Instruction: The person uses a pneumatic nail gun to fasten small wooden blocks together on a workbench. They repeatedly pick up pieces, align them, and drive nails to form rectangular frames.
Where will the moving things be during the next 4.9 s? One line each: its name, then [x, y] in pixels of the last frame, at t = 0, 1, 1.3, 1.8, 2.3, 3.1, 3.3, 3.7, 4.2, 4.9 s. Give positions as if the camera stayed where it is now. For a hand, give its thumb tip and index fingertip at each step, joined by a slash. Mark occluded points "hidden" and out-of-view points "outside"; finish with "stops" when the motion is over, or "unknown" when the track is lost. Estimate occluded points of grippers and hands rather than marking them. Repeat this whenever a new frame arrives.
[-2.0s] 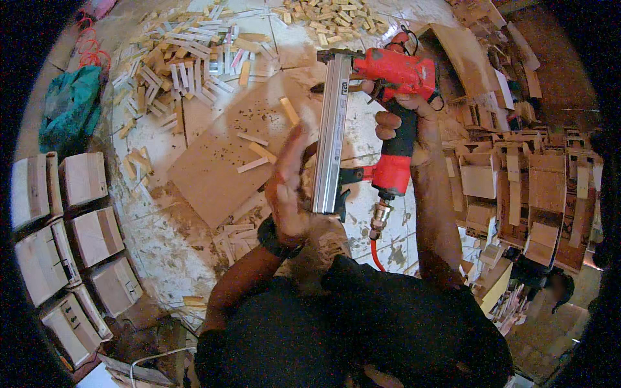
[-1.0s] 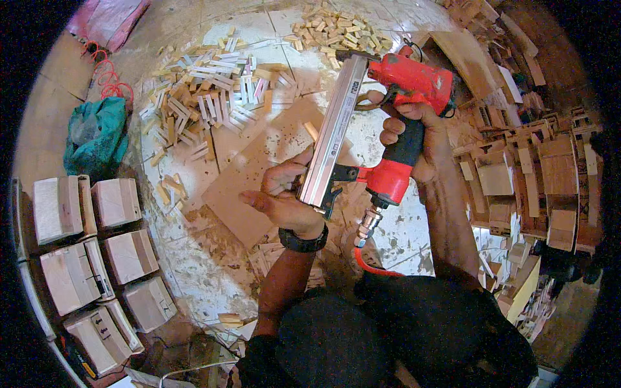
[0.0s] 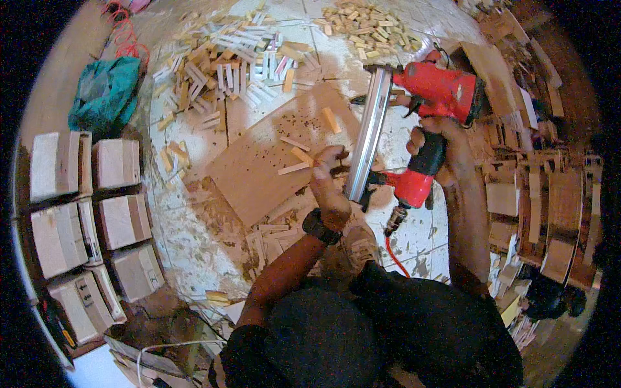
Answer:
red pneumatic nail gun: [412, 131] [376, 163] [386, 148] [390, 153] [386, 153] [401, 161] [393, 165] [361, 161] [339, 164] [333, 165]
left hand: [316, 170]/[334, 153] [290, 184]/[287, 175] [288, 181]/[282, 174] [287, 184]/[281, 175] [286, 183]/[281, 174] [294, 175]/[295, 173] [295, 174]/[299, 176] [296, 168]/[298, 171] stops
right hand: [424, 124]/[409, 111] [366, 167]/[365, 152] [380, 157]/[380, 143] [386, 160]/[383, 148] [380, 159]/[375, 144] [396, 168]/[397, 154] [387, 177]/[388, 161] [357, 177]/[354, 159] [335, 180]/[336, 164] [329, 180]/[328, 164]

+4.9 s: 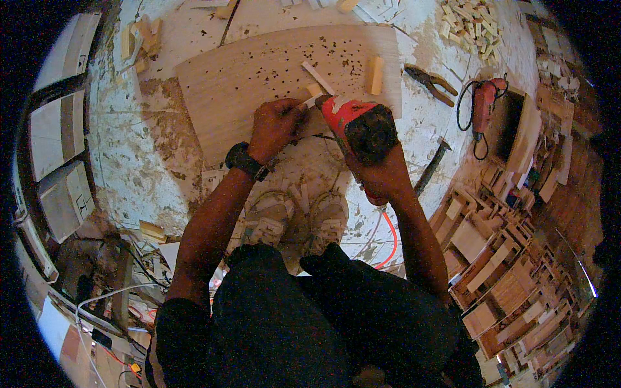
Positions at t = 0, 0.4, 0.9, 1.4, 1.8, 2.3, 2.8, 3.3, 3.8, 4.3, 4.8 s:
red pneumatic nail gun: [357, 138] [357, 136] [380, 140] [413, 153] [406, 156] [401, 165] [387, 180] [378, 177] [379, 182] stops
thin white wooden strip: [317, 78] [317, 78] [317, 78] [319, 78] [300, 131] [297, 143] [315, 166] [314, 172] [380, 176] [394, 150] [396, 145]
black-handled hammer: [432, 167] [432, 167] [432, 167] [432, 167] [432, 167] [432, 167] [432, 167] [432, 167] [435, 170] [446, 167] [429, 206]
left hand: [302, 107]/[302, 109] [303, 108]/[304, 111] [307, 108]/[304, 109] [299, 66]/[308, 57] [306, 139]/[311, 137] [303, 145]/[306, 146] [320, 160]/[322, 150] [314, 160]/[312, 149] [358, 176]/[364, 156] [376, 153]/[382, 133] [370, 145]/[385, 128]
right hand: [345, 156]/[351, 133] [344, 156]/[346, 127] [366, 156]/[370, 137] [395, 167]/[403, 151] [389, 171]/[398, 155] [386, 177]/[394, 161] [373, 184]/[392, 162] [356, 178]/[378, 154] [402, 171]/[425, 161] [429, 178]/[439, 169] [408, 206]/[409, 175]

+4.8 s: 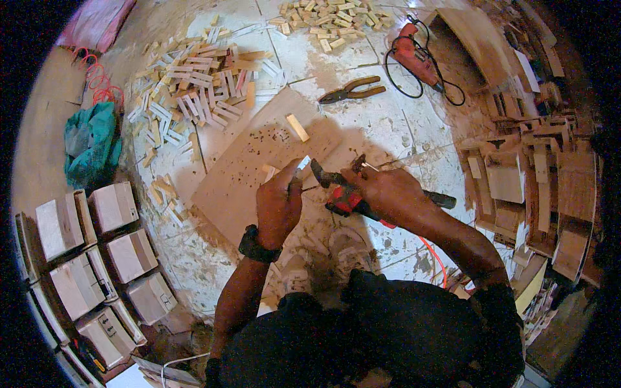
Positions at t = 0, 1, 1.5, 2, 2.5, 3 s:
thin white wooden strip: [301, 167] [303, 167] [286, 169] [277, 166] [279, 160] [283, 168]
black-handled hammer: [374, 186] [372, 176] [395, 138] [400, 146] stops
yellow-handled pliers: [351, 91] [351, 91] [351, 91] [343, 94] [322, 173] [322, 182]
left hand: [297, 179]/[300, 161] [295, 174]/[297, 164] [284, 171]/[289, 167] [274, 172]/[277, 166] [274, 173]/[276, 158] [275, 183]/[278, 164]
right hand: [368, 199]/[351, 176] [374, 183]/[357, 163] [398, 144]/[399, 137] [352, 96]/[351, 87] [334, 201]/[337, 195] [330, 209]/[331, 201]

